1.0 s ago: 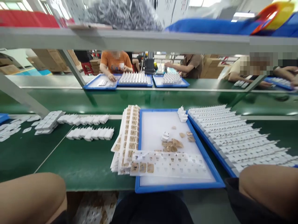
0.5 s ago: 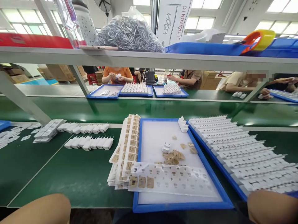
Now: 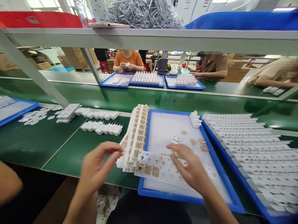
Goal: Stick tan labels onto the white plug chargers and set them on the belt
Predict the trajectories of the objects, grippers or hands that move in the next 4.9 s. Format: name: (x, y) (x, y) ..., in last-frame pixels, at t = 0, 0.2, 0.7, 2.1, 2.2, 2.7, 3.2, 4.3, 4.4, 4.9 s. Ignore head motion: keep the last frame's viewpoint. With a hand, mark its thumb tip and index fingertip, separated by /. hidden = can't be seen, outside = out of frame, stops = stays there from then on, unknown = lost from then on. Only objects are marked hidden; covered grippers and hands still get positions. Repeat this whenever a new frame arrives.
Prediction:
white plug charger: (175, 141) (175, 141) (175, 141) (175, 138) (173, 137) (159, 164) (154, 165) stops
translucent label backing sheet: (173, 169) (175, 168) (180, 172) (181, 169) stops
tan label: (156, 171) (156, 171) hidden hidden (166, 174) (158, 183) (159, 170) (155, 171) stops
right hand: (170, 157)/(167, 147) (155, 162)/(149, 151) (147, 166)/(142, 164) (174, 174)/(173, 177) (175, 173)/(174, 175) (165, 176)/(166, 177) (165, 161)/(165, 162) (159, 161)/(161, 162) (158, 162)/(160, 162) (158, 165)/(155, 161)

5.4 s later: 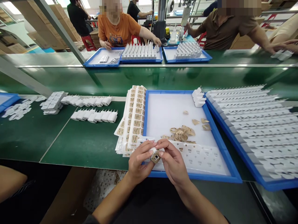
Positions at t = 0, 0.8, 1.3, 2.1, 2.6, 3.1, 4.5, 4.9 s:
white plug charger: (155, 154) (92, 133) (75, 132) stops
white plug charger: (200, 102) (200, 102) (200, 102) (159, 128) (140, 136) (141, 138) (138, 141) (139, 141)
translucent label backing sheet: (184, 156) (184, 156) (184, 156) (168, 154) (176, 156) (178, 155) (177, 157) (176, 158)
tan label: (156, 157) (180, 133) hidden hidden hidden hidden hidden hidden
left hand: (156, 157)/(154, 153) (102, 134)/(96, 130) (82, 132)/(71, 134) (138, 143)/(140, 138) (142, 140)/(140, 132) (141, 141)/(140, 134) (139, 144)/(139, 137) (139, 144)/(138, 137)
right hand: (159, 151)/(157, 151) (180, 134)/(179, 128) (195, 113)/(196, 106) (161, 130)/(159, 122) (156, 142)/(153, 134) (148, 152)/(145, 151) (147, 154)/(147, 155) (148, 153)/(147, 157)

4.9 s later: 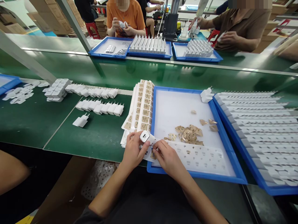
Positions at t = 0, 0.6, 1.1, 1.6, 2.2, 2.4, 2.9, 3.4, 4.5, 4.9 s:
white plug charger: (146, 137) (152, 140) (164, 146) (169, 145) (167, 145) (167, 145) (166, 145) (165, 144) (162, 141) (103, 124)
translucent label backing sheet: (185, 157) (187, 156) (193, 154) stops
tan label: (153, 154) (170, 151) (174, 159) (172, 147) (169, 147) (168, 147) (166, 146) (165, 145) (163, 150) (188, 132)
left hand: (147, 140)/(146, 133) (154, 144)/(152, 132) (173, 154)/(167, 130) (171, 149)/(171, 139) (169, 149)/(170, 140) (170, 150)/(170, 140) (167, 148)/(169, 139) (166, 146)/(164, 139) (162, 144)/(159, 136) (108, 125)/(101, 123)
right hand: (156, 149)/(154, 153) (173, 148)/(175, 150) (179, 151)/(176, 148) (178, 143)/(179, 139) (175, 144)/(176, 140) (174, 143)/(175, 139) (171, 142)/(174, 136) (168, 144)/(166, 136) (170, 152)/(168, 154) (191, 132)/(190, 127)

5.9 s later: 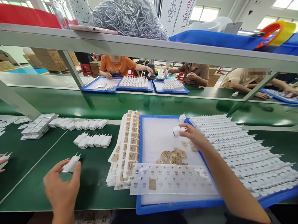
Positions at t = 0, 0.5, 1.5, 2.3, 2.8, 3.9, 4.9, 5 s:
white plug charger: (178, 130) (148, 171) (142, 176) (142, 175) (151, 171) (155, 170) stops
tan label: (153, 184) (153, 184) hidden (168, 187) (151, 182) (156, 172) (153, 172) (152, 174)
left hand: (82, 161)/(73, 159) (153, 176)/(148, 162) (145, 181)/(143, 169) (145, 180)/(143, 168) (154, 177)/(149, 165) (155, 177)/(153, 164) (150, 177)/(148, 169) (151, 178)/(148, 170)
right hand: (179, 131)/(178, 127) (155, 169)/(151, 160) (150, 183)/(148, 181) (172, 182)/(171, 185) (157, 176)/(158, 177) (161, 167)/(163, 168) (152, 176)/(152, 164) (154, 175)/(152, 166)

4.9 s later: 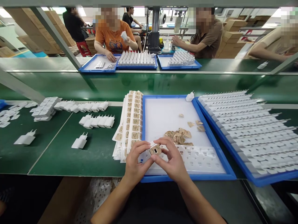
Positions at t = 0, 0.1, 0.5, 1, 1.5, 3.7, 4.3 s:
white plug charger: (155, 149) (154, 150) (154, 150) (154, 152) (105, 143) (61, 136) (61, 136)
white plug charger: (190, 97) (190, 97) (190, 97) (190, 97) (190, 97) (191, 97) (178, 102)
tan label: (155, 150) (155, 152) (156, 157) (154, 154) (175, 137) hidden hidden
left hand: (153, 155)/(150, 147) (154, 156)/(150, 149) (154, 156)/(154, 155) (153, 158)/(149, 150) (105, 149)/(100, 143) (186, 178)/(188, 173) (150, 158)/(147, 148)
right hand: (154, 154)/(155, 143) (156, 153)/(154, 145) (158, 149)/(155, 148) (159, 153)/(155, 154) (176, 137)/(175, 132) (191, 95)/(194, 89) (178, 105)/(175, 100)

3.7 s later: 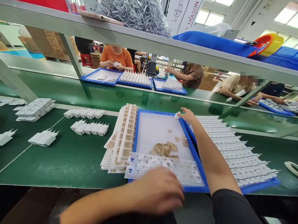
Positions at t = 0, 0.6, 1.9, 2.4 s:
white plug charger: (177, 116) (168, 118) (151, 131) (151, 131)
left hand: (170, 183)/(173, 179) (138, 169)/(136, 158) unknown
right hand: (178, 114)/(180, 109) (167, 121)/(165, 116) (121, 160)/(119, 148) (121, 160)/(121, 156)

